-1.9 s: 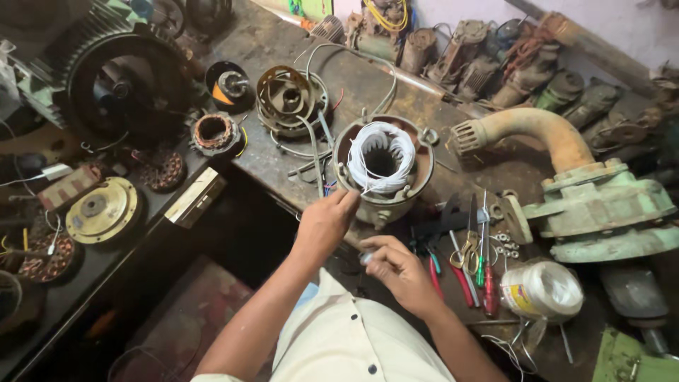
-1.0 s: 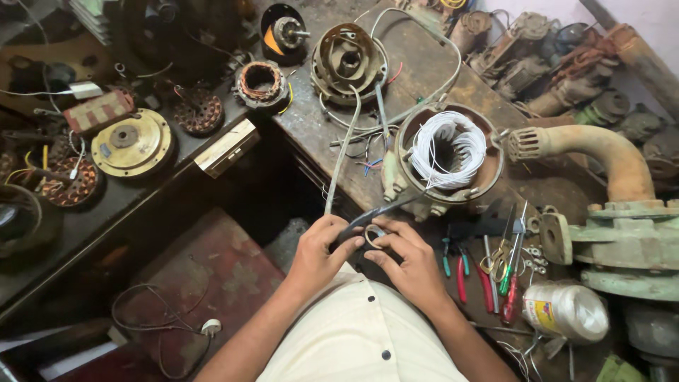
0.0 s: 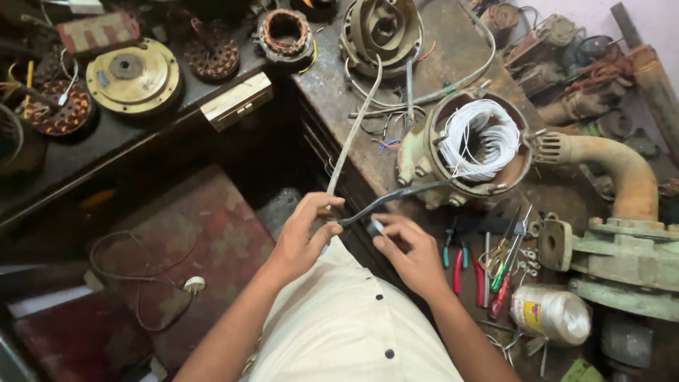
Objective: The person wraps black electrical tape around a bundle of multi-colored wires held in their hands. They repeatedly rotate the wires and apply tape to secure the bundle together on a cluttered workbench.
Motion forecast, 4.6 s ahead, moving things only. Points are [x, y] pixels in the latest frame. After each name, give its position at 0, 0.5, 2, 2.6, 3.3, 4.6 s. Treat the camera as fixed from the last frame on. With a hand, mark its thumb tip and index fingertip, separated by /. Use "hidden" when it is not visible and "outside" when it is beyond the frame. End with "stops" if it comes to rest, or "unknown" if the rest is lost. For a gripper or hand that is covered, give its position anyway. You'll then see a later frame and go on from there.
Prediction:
roll of black electrical tape: [376, 228] [363, 224] [344, 198] [347, 212] [356, 203] [366, 224]
left hand: [336, 230]/[338, 204] [343, 224]/[346, 211] [347, 207]/[342, 221] [343, 228]/[340, 216] [343, 225]/[345, 210] [350, 218]/[352, 210]
right hand: [377, 243]/[380, 240] [358, 242]/[363, 231] [364, 232]/[375, 226] [367, 220]/[373, 209] [372, 219]/[381, 200] [383, 217]/[391, 212]

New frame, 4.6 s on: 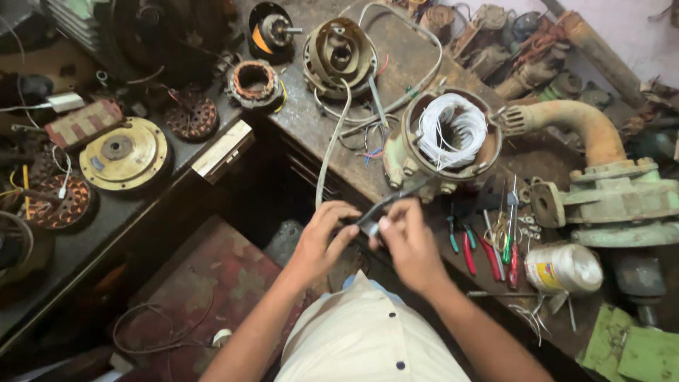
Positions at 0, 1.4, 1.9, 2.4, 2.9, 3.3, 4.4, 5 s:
roll of black electrical tape: [369, 227] [362, 203] [372, 223] [368, 224] [366, 194] [377, 217] [363, 192] [383, 200]
black-taped wire bundle with grey cable: [380, 207] [386, 194] [384, 205] [382, 202] [383, 199] [389, 198] [389, 198] [395, 201]
left hand: [354, 226]/[353, 217] [359, 225]/[359, 219] [360, 218]/[356, 217] [363, 202]/[361, 225] [369, 207]/[358, 211] [365, 209]/[361, 205] [372, 200]/[359, 213] [383, 219]/[374, 206]
right hand: [383, 216]/[390, 210] [384, 210]/[388, 199] [382, 222]/[392, 219] [379, 226]/[388, 224] [389, 204]/[395, 194] [384, 218]/[391, 213] [401, 213]/[405, 202] [408, 199]/[403, 188]

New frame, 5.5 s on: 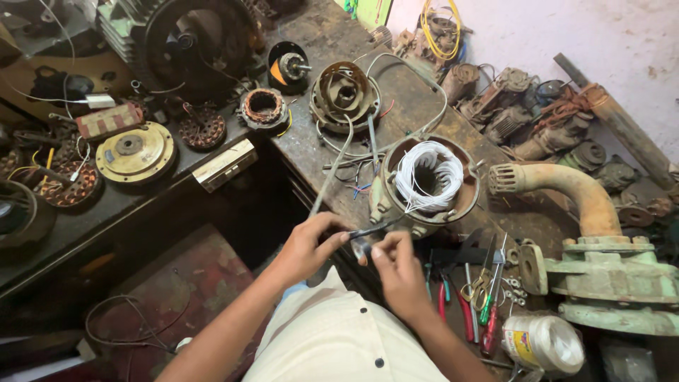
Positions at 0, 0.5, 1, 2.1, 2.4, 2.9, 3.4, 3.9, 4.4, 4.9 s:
roll of black electrical tape: [362, 247] [356, 251] [360, 218] [373, 224] [366, 219] [373, 218] [381, 241] [373, 227] [388, 224] [377, 237]
black-taped wire bundle with grey cable: [369, 230] [369, 239] [371, 229] [365, 230] [376, 227] [381, 225] [383, 224] [387, 218] [384, 217] [392, 222]
left hand: [348, 235]/[347, 227] [355, 226]/[349, 244] [359, 225]/[346, 229] [357, 237]/[359, 226] [365, 221]/[354, 240] [372, 230]/[358, 229] [367, 233]/[365, 222] [379, 212]/[362, 231] [377, 226]/[378, 215] [382, 219]/[369, 225]
right hand: [375, 248]/[381, 243] [367, 260]/[376, 252] [382, 232]/[387, 223] [393, 230]/[397, 223] [388, 237]/[396, 232] [389, 219]/[391, 211] [398, 228]/[404, 221] [381, 242]/[387, 237] [412, 219]/[417, 215] [388, 240]/[395, 232]

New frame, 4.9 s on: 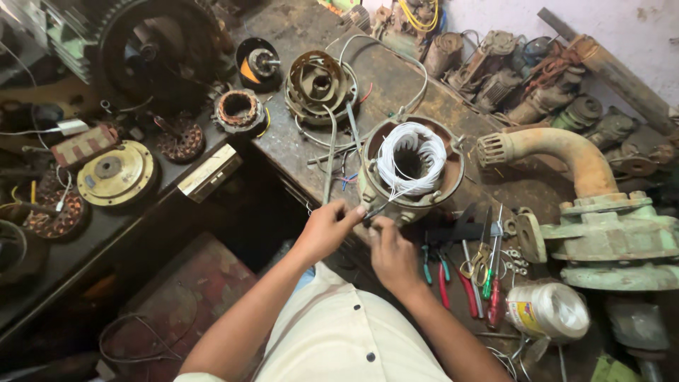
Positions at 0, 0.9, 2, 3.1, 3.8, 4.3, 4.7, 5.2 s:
roll of black electrical tape: [361, 229] [374, 201] [370, 223] [378, 181] [379, 187] [370, 214] [385, 181] [381, 206]
black-taped wire bundle with grey cable: [373, 212] [367, 206] [381, 204] [379, 196] [377, 200] [378, 202] [380, 197] [383, 198]
left hand: [363, 211]/[351, 218] [364, 218]/[363, 208] [377, 197]/[367, 207] [362, 222]/[384, 200] [382, 207]/[378, 197] [379, 188]/[369, 203] [365, 211]/[377, 195] [375, 204]/[380, 188]
right hand: [373, 231]/[379, 222] [397, 203]/[397, 196] [379, 224]/[386, 216] [399, 187]/[393, 177] [396, 199]/[395, 176] [377, 215]/[384, 204] [403, 186]/[398, 176] [391, 208]/[393, 200]

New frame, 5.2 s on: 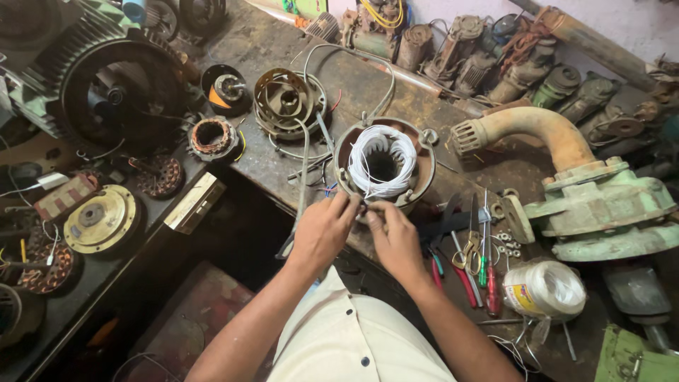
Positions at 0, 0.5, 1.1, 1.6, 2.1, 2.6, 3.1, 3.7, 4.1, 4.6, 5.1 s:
roll of black electrical tape: [361, 214] [367, 232] [375, 255] [357, 260] [331, 268] [338, 271] [297, 267] [294, 273] [293, 259] [293, 262] [309, 260]
black-taped wire bundle with grey cable: [362, 206] [360, 208] [364, 216] [329, 240] [320, 246] [303, 264] [307, 265] [313, 251] [306, 247] [318, 251] [319, 250]
left hand: [354, 213]/[357, 197] [357, 210]/[355, 204] [360, 218]/[356, 215] [319, 281]/[316, 267] [315, 277]/[307, 270] [294, 292]/[284, 270] [283, 293]/[276, 264] [292, 290]/[279, 281] [287, 275]/[273, 259] [302, 275]/[303, 271] [303, 258]/[314, 283]
right hand: [371, 214]/[374, 205] [366, 217]/[365, 223] [374, 269]/[374, 265] [353, 281]/[360, 268] [326, 289]/[333, 279] [340, 285]/[348, 279] [305, 283]/[299, 274] [300, 289]/[294, 271] [310, 271]/[296, 261] [316, 266]/[314, 244] [323, 276]/[321, 268]

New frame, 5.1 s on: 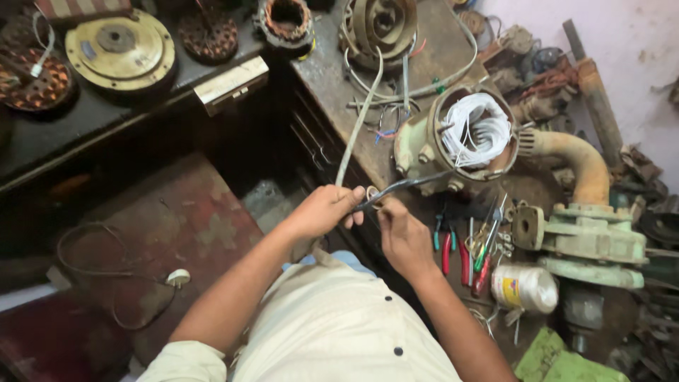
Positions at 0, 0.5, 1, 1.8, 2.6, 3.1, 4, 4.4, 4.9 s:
roll of black electrical tape: [373, 197] [367, 193] [378, 208] [382, 197] [374, 193] [384, 195] [388, 192] [375, 208] [388, 174]
black-taped wire bundle with grey cable: [384, 192] [398, 194] [389, 194] [406, 188] [395, 195] [411, 190] [412, 191] [404, 192] [411, 185]
left hand: [362, 194]/[358, 221] [363, 218]/[361, 213] [364, 205]/[359, 199] [367, 212]/[369, 201] [376, 205]/[368, 208] [377, 217]/[377, 203] [377, 208]/[379, 196] [386, 185]/[375, 208] [389, 183]/[377, 187]
right hand: [381, 218]/[388, 209] [388, 206]/[396, 191] [389, 211]/[399, 204] [405, 203]/[411, 195] [395, 207]/[401, 198] [405, 202]/[408, 195] [406, 209]/[414, 198] [389, 212]/[398, 206] [411, 197]/[418, 191]

